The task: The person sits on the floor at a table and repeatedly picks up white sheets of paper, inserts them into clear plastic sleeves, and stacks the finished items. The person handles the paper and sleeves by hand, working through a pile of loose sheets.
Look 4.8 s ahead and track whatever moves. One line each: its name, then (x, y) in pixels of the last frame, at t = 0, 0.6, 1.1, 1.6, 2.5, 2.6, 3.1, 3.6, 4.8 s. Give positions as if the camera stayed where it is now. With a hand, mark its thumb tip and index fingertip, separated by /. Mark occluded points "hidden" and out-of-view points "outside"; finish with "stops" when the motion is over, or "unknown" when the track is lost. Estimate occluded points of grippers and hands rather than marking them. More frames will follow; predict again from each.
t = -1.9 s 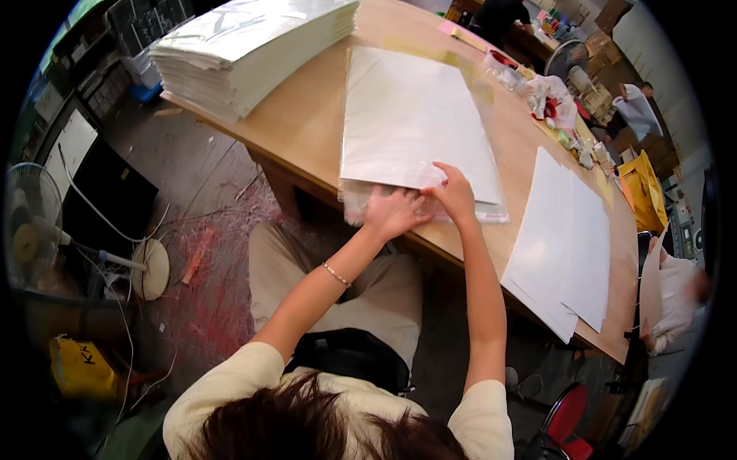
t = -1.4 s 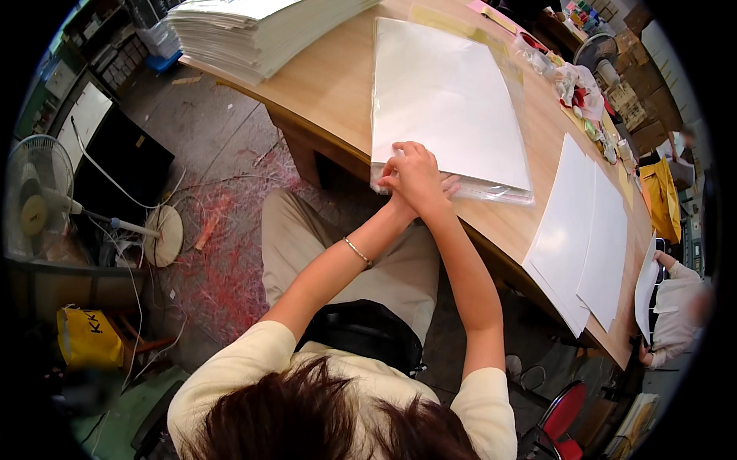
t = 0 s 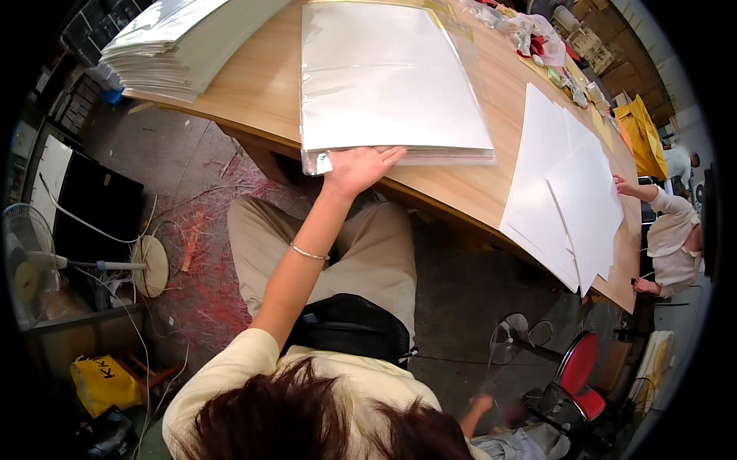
white paper packed in a clear plastic sleeve: (386, 78) (402, 90) (396, 99) (388, 107) (386, 108) (382, 105) (406, 102) (404, 83) (393, 91)
left hand: (346, 127)/(389, 125) (277, 187)/(254, 151) (274, 158)/(277, 151) (266, 140)/(266, 137) (265, 127)/(262, 128) (261, 128)/(263, 127) (371, 165)/(385, 141) (263, 111)/(257, 85) (344, 118)/(349, 115)
right hand: (486, 385)/(489, 385) (482, 224)/(502, 204) (474, 218)/(475, 210) (476, 186)/(479, 175) (480, 171)/(488, 157) (489, 171)/(498, 160) (371, 167)/(393, 144) (420, 153)/(450, 142) (468, 160)/(473, 157)

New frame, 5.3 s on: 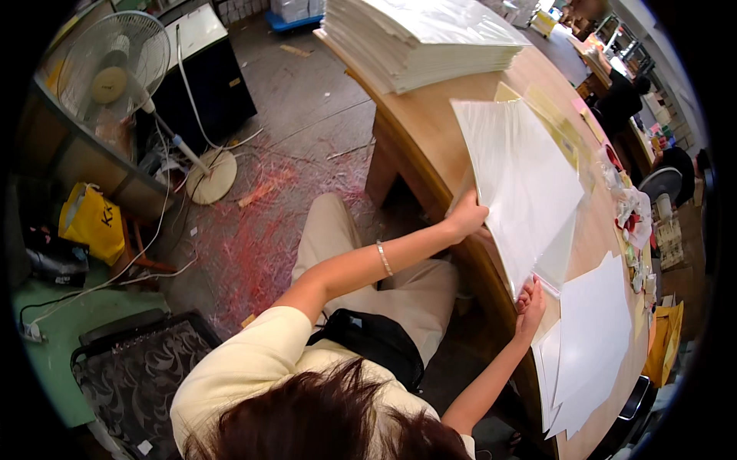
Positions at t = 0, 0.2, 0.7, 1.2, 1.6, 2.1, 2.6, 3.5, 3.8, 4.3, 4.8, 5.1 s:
white paper packed in a clear plastic sleeve: (524, 184) (522, 152) outside (443, 18) (450, 19) stops
bunch of large white paper sheets: (593, 333) (593, 333) (593, 333) (593, 333) (593, 333) (587, 338) (588, 328) (582, 371) (585, 373) (585, 376) (589, 369) (588, 371)
left hand: (491, 209)/(491, 183) (485, 158)/(487, 139) outside outside (422, 17)/(416, 5) (482, 233)/(498, 213) (477, 233)/(488, 214) (477, 230)/(490, 214) stops
right hand: (538, 283)/(536, 276) (542, 291)/(542, 283) (523, 285)/(525, 280) (524, 291)/(524, 286) (519, 283)/(519, 280) (563, 411)/(562, 414) (567, 396)/(559, 396) (534, 447)/(535, 445) (540, 444)/(540, 443) (541, 448)/(542, 445) (541, 436)/(541, 435) (543, 437)/(543, 437)

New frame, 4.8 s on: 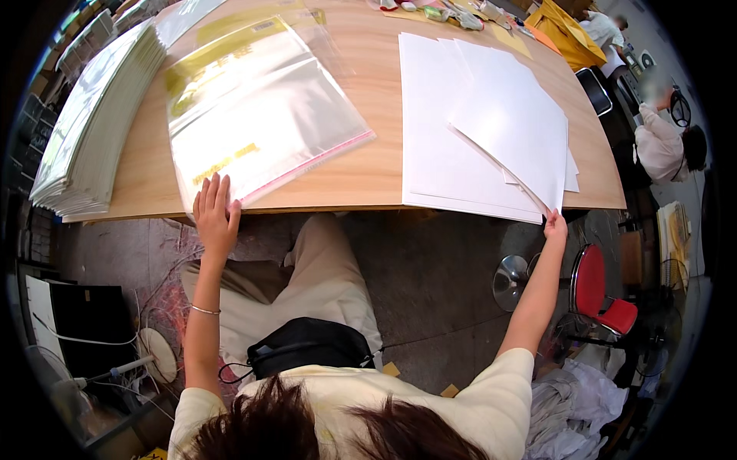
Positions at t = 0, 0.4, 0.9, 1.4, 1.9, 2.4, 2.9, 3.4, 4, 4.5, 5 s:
bunch of large white paper sheets: (514, 121) (515, 122) (506, 123) (516, 121) (485, 128) (478, 135) (457, 193) (465, 178) (463, 204) (411, 239) (414, 241)
right hand: (548, 206)/(547, 205) (550, 206)/(551, 206) (550, 208)/(550, 209) (545, 201)/(548, 204) (554, 207)/(554, 206) (545, 236)/(544, 231) (517, 303)/(519, 296) (543, 255)/(529, 247) (533, 281)/(515, 275) (509, 295)/(501, 282) (504, 295)/(495, 284)

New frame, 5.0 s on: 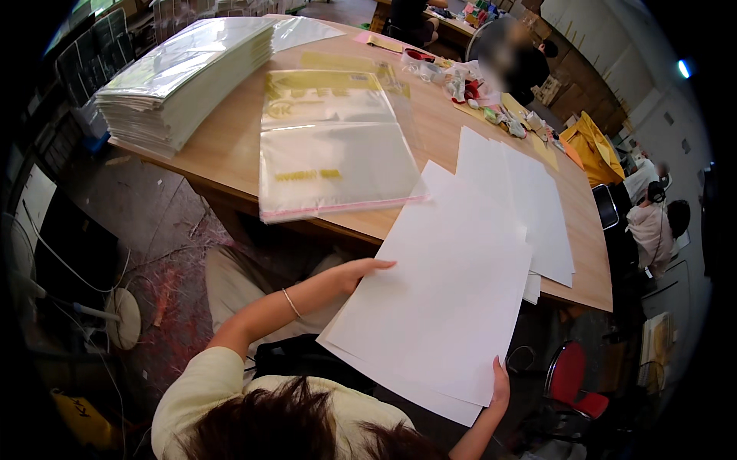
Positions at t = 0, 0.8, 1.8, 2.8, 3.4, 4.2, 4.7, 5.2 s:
bunch of large white paper sheets: (435, 293) (486, 140) (432, 53) (370, 157) (411, 79) (378, 131) (344, 189) (327, 247)
left hand: (395, 262)/(402, 276) (375, 144)/(370, 149) (254, 84)/(280, 96) (296, 82)/(298, 82) (309, 61)/(305, 65) (277, 73)/(282, 87) (260, 174)/(264, 181) (232, 259)/(257, 266)
right hand: (497, 357)/(490, 349) (524, 279)/(534, 264) (484, 176)/(477, 165) (481, 178)/(481, 170) (474, 135)/(472, 133) (483, 150)/(465, 142) (410, 209)/(405, 213) (413, 262)/(396, 268)

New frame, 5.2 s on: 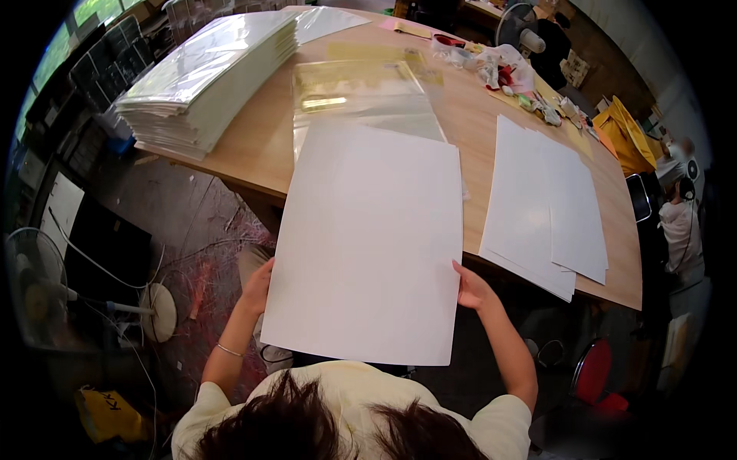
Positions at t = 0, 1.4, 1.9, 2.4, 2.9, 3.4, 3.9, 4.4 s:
bunch of large white paper sheets: (366, 244) (406, 259) (429, 225) (444, 244) (454, 283) (428, 273) (450, 268) (451, 268)
clear plastic sleeve with yellow print: (359, 101) (359, 101) (359, 101) (348, 134) (364, 137) (362, 128) (366, 127) (363, 122)
left hand: (270, 258)/(295, 264) (405, 275)/(370, 218) (469, 317)/(438, 246) (322, 204)/(324, 175) (336, 182)/(337, 176) (351, 163)/(343, 169) (359, 145)/(356, 141) (388, 137)/(388, 130)
right hand: (452, 259)/(434, 264) (452, 249)/(442, 239) (457, 240)/(461, 222) (482, 261)/(475, 252) (501, 328)/(500, 309) (485, 320)/(485, 295) (502, 317)/(502, 290) (498, 307)/(498, 280)

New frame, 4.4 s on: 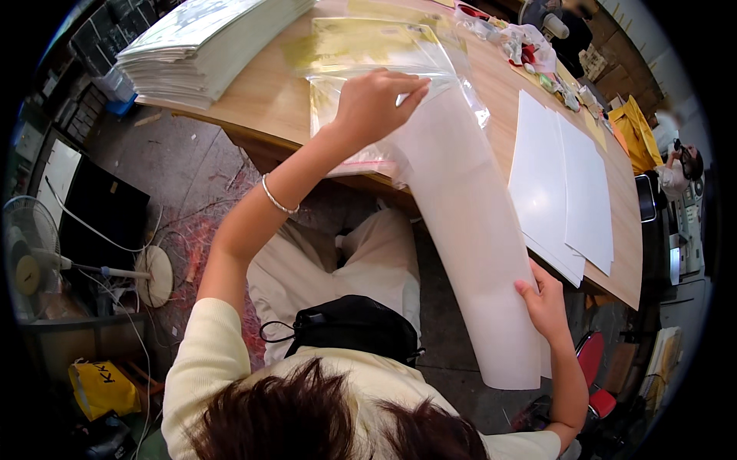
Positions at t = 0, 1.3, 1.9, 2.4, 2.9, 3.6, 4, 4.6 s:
bunch of large white paper sheets: (474, 236) (499, 217) (496, 221) (493, 225) (487, 234) (448, 240) (432, 240) (408, 227)
clear plastic sleeve with yellow print: (389, 75) (397, 80) (408, 88) (409, 89) (387, 85) (394, 76) (395, 76) (392, 41)
left hand: (424, 88)/(423, 82) (429, 113)/(429, 135) (448, 126)/(418, 140) (422, 81)/(411, 103) (480, 92)/(420, 98) (380, 89)/(393, 96) (368, 116)/(376, 127) (329, 88)/(377, 96)
right hand: (521, 282)/(522, 253) (532, 235)/(528, 216) (522, 241)/(526, 216) (512, 251)/(531, 218) (498, 254)/(522, 211) (525, 250)/(516, 245) (515, 296)/(509, 282) (498, 298)/(491, 282)

